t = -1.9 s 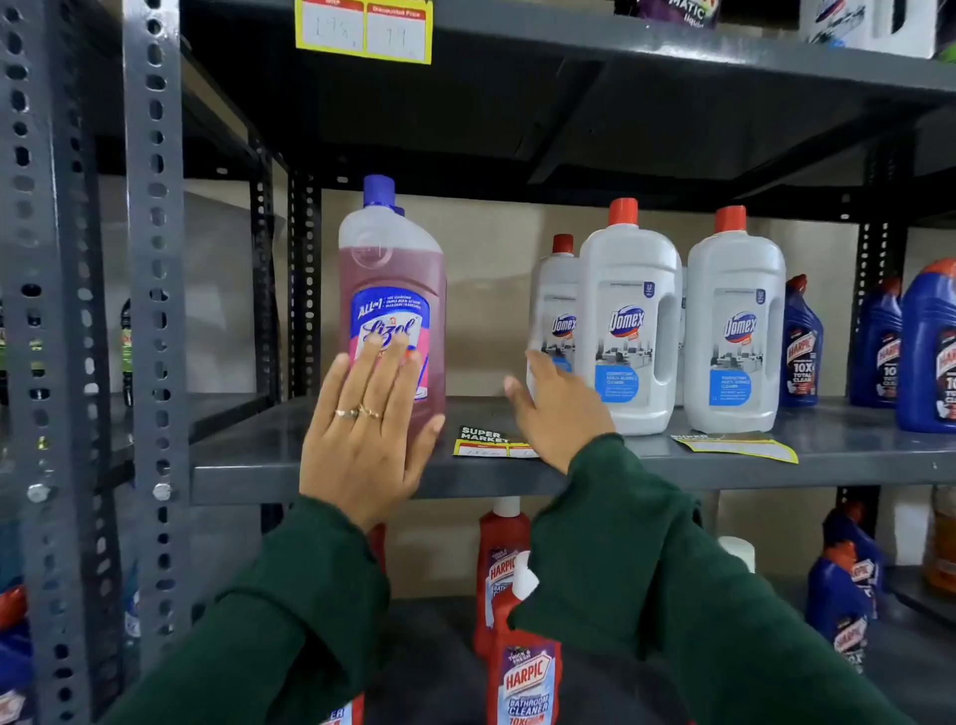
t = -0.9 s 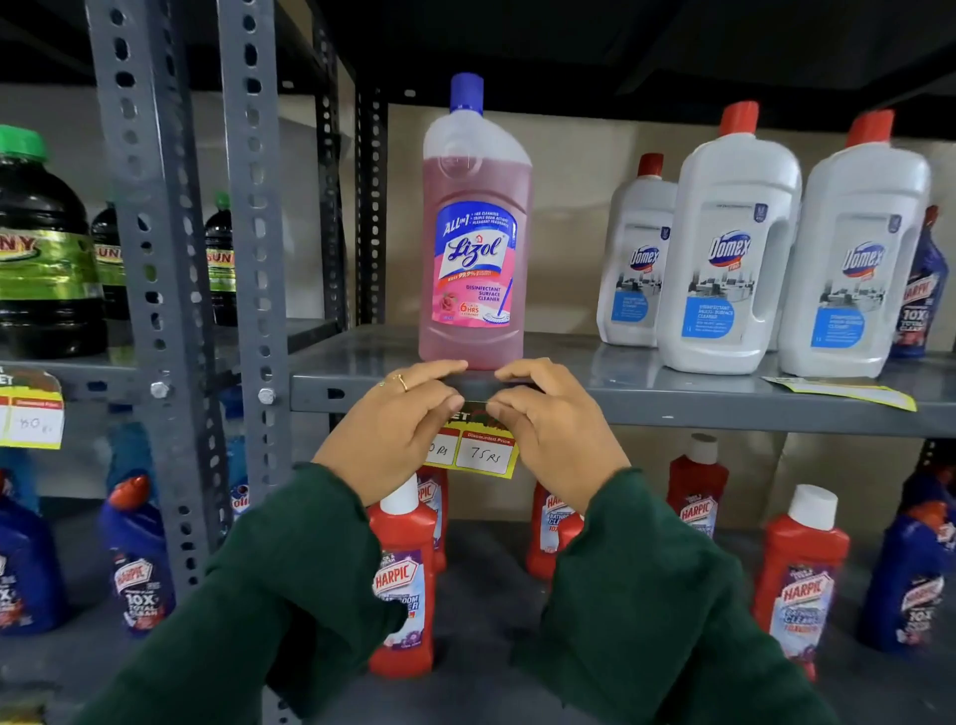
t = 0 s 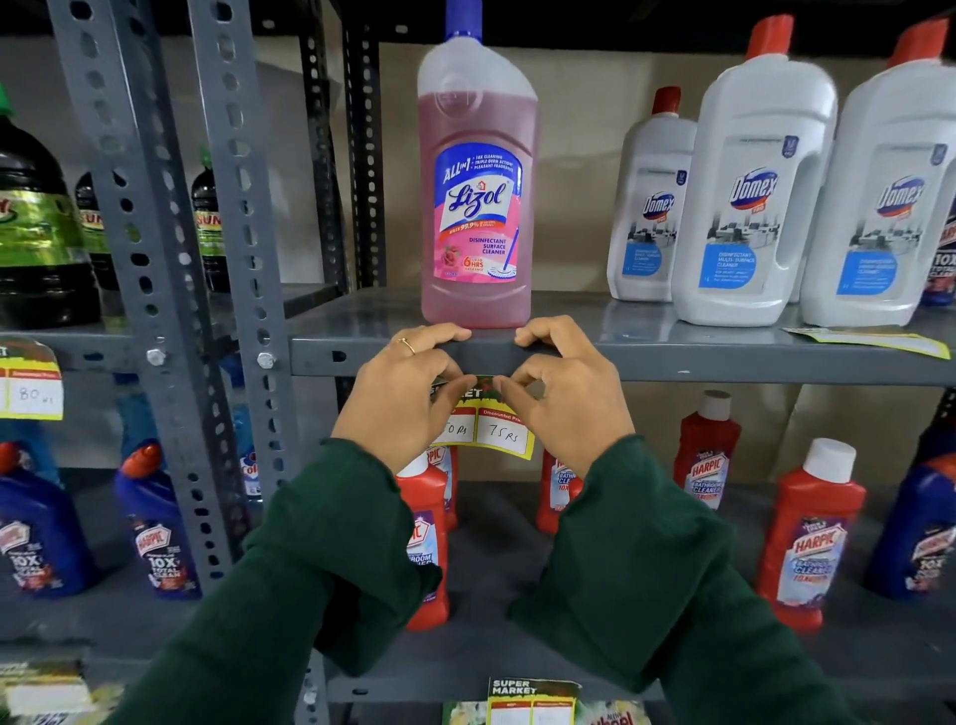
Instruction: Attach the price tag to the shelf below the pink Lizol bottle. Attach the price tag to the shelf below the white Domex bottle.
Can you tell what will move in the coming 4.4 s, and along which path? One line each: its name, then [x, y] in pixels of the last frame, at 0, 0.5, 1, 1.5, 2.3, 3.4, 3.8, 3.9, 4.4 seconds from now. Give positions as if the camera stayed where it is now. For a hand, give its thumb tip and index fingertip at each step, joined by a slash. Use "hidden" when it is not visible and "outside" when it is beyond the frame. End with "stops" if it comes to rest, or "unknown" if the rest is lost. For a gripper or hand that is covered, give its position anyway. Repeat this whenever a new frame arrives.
yellow price tag marked 150/75: [484, 417] [484, 392] [483, 387] [489, 386] [480, 383] [554, 388] stops
yellow price tag marked 200/160: [874, 341] [874, 341] [874, 341] [874, 341] [874, 341] [871, 337] [945, 352] [923, 386] [897, 410]
left hand: [462, 382]/[454, 388] [462, 349]/[459, 355] [457, 342]/[457, 344] [463, 344]/[463, 325] [404, 336]/[419, 316] [852, 359]/[815, 345] [932, 351]/[898, 293] [912, 354]/[882, 339] [839, 375]/[838, 380]
right hand: [503, 384]/[519, 391] [502, 347]/[514, 360] [504, 338]/[516, 353] [503, 346]/[538, 331] [548, 340]/[565, 335] [901, 324]/[916, 316] [937, 348]/outside [932, 359]/[925, 339] [938, 371]/[917, 377]

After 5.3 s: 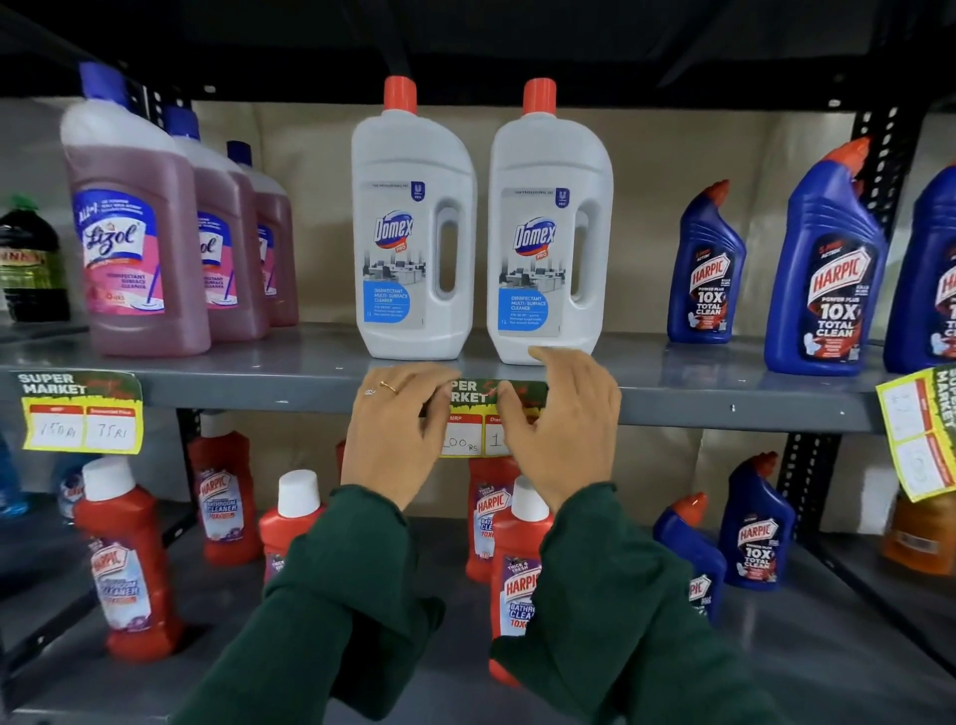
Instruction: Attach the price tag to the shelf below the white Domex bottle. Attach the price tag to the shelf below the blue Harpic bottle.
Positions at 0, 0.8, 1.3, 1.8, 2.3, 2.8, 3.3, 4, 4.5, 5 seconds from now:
yellow price tag marked 120/100: [920, 431] [920, 431] [920, 431] [920, 431] [910, 413] outside [951, 450] [942, 437] [942, 436] [931, 437]
left hand: [444, 384]/[451, 376] [439, 365]/[442, 361] [436, 369]/[443, 368] [450, 333]/[454, 298] [827, 404]/[794, 386] [890, 375]/[857, 365] [925, 421]/[906, 422] [905, 397]/[894, 410] [920, 387]/[889, 387] [902, 387]/[871, 388]
right hand: [499, 379]/[531, 355] [523, 381]/[539, 379] [546, 389]/[539, 386] [601, 395]/[596, 350] [912, 419]/outside outside outside outside [949, 392]/outside outside

